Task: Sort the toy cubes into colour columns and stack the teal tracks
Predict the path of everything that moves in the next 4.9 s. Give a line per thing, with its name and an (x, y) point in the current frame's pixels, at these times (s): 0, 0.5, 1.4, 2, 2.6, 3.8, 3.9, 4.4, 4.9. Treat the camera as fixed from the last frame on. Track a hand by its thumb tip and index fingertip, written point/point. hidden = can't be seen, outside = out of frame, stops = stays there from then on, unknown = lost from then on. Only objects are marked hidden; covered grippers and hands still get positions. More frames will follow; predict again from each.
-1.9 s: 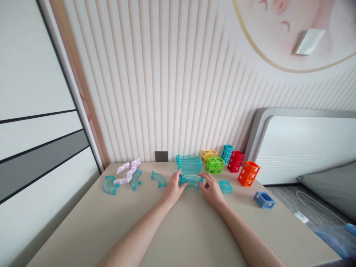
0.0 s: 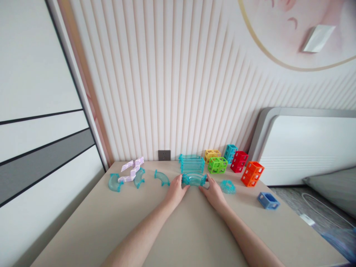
curved teal track: (163, 177) (163, 177) (163, 177) (171, 184) (172, 183) (163, 188) (163, 188) (160, 190) (160, 189)
curved teal track: (139, 177) (139, 177) (140, 174) (151, 187) (151, 187) (159, 193) stops
left hand: (187, 185)/(185, 176) (187, 185)/(186, 174) (141, 185)/(146, 180) (150, 197)/(148, 192) (146, 194)/(148, 185) (155, 199)/(154, 178) (155, 198)/(153, 179) (152, 196)/(153, 185) (152, 196)/(152, 183)
right hand: (201, 186)/(204, 174) (202, 184)/(204, 174) (171, 195)/(162, 187) (173, 198)/(173, 193) (177, 191)/(175, 189) (171, 194)/(169, 192) (170, 195)/(168, 193) (167, 196)/(165, 193) (167, 196)/(167, 188)

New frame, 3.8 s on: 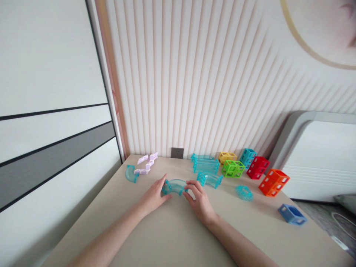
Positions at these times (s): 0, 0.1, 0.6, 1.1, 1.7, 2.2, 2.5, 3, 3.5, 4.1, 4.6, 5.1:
left hand: (168, 194)/(168, 174) (168, 193)/(167, 174) (166, 191)/(167, 181) (166, 191)/(166, 178) (166, 192)/(164, 177) (165, 191)/(162, 176) (165, 190)/(162, 176) (167, 191)/(160, 188) (167, 191)/(160, 189) (148, 172)/(144, 174) (138, 177)/(141, 170) (131, 179)/(133, 176)
right hand: (186, 192)/(184, 190) (184, 192)/(183, 191) (181, 193)/(179, 190) (181, 193)/(180, 185) (181, 192)/(183, 182) (181, 192)/(184, 181) stops

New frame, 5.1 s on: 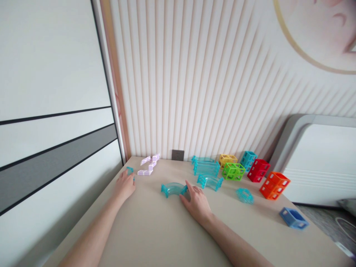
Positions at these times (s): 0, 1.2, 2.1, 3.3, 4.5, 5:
curved teal track: (174, 188) (174, 188) (171, 196) stops
curved teal track: (174, 191) (174, 191) (171, 199) stops
curved teal track: (130, 172) (173, 186) (170, 189) stops
left hand: (131, 181)/(134, 178) (167, 192)/(173, 190) (156, 190)/(167, 183) (164, 200)/(169, 186) (165, 199)/(167, 189) (165, 200)/(165, 185)
right hand: (182, 195)/(185, 182) (183, 198)/(186, 180) (178, 194)/(177, 185) (178, 196)/(178, 184) (178, 198)/(179, 181) (178, 198)/(180, 180)

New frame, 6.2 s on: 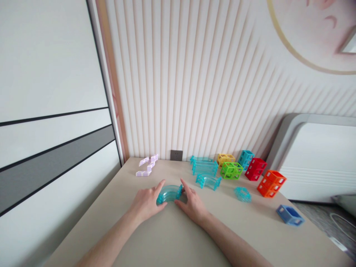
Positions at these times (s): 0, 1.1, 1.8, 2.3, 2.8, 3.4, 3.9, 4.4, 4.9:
curved teal track: (170, 194) (169, 192) (169, 191) (168, 192) (170, 191) (174, 194) (197, 195) (216, 199) (214, 198)
curved teal track: (170, 197) (169, 195) (169, 194) (168, 195) (170, 194) (174, 197) (197, 198) (215, 202) (214, 201)
curved teal track: (169, 190) (169, 188) (169, 187) (168, 188) (169, 188) (174, 190) (197, 191) (216, 195) (214, 194)
left hand: (163, 201)/(164, 180) (161, 198)/(159, 176) (161, 194)/(158, 178) (161, 198)/(159, 176) (162, 200)/(161, 176) (165, 201)/(164, 178) (187, 202)/(186, 178) (206, 205)/(204, 180) (178, 186)/(180, 174)
right hand: (177, 202)/(180, 179) (177, 198)/(180, 180) (178, 196)/(179, 188) (177, 199)/(181, 195) (177, 199)/(181, 196) (182, 202)/(185, 197) (204, 203)/(206, 200) (222, 206)/(223, 202) (232, 215)/(230, 202)

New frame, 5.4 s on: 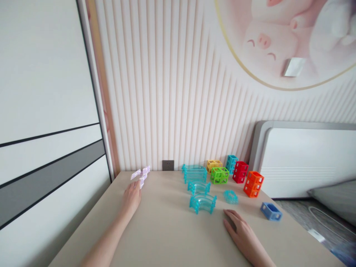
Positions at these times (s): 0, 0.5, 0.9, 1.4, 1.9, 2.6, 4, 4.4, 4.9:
lilac and white snake puzzle: (142, 175) (141, 177) (160, 171) (164, 185) (173, 190) (169, 191) (171, 193) (174, 192) (169, 188)
left hand: (138, 189)/(141, 183) (141, 187)/(143, 179) (142, 180)/(146, 174) (158, 203)/(164, 195) (164, 209)/(172, 201) (167, 212)/(166, 205) (166, 204)/(170, 200) (164, 202)/(163, 205) (157, 196)/(157, 189)
right hand: (225, 220)/(222, 212) (228, 218)/(224, 214) (175, 223)/(172, 207) (172, 188)/(166, 199) (173, 194)/(170, 204) (163, 204)/(166, 203) (167, 202)/(167, 196) (169, 199)/(165, 194) (177, 192)/(172, 190)

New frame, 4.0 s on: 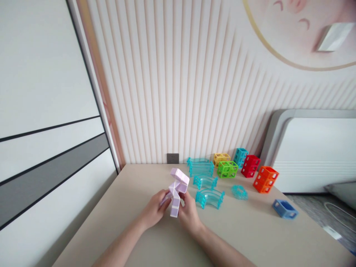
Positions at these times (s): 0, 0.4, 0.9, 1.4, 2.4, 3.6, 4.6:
lilac and white snake puzzle: (176, 190) (179, 189) (175, 183) (180, 186) (179, 187) (179, 196) (181, 199)
left hand: (171, 199)/(175, 194) (169, 198)/(169, 200) (162, 190)/(163, 184) (164, 194)/(167, 183) (166, 197)/(168, 191) (164, 201)/(165, 195) (166, 213)/(163, 209)
right hand: (173, 197)/(172, 191) (175, 196)/(170, 189) (183, 188)/(177, 185) (182, 192)/(177, 194) (181, 194)/(175, 191) (181, 192)/(175, 189) (172, 204)/(169, 198)

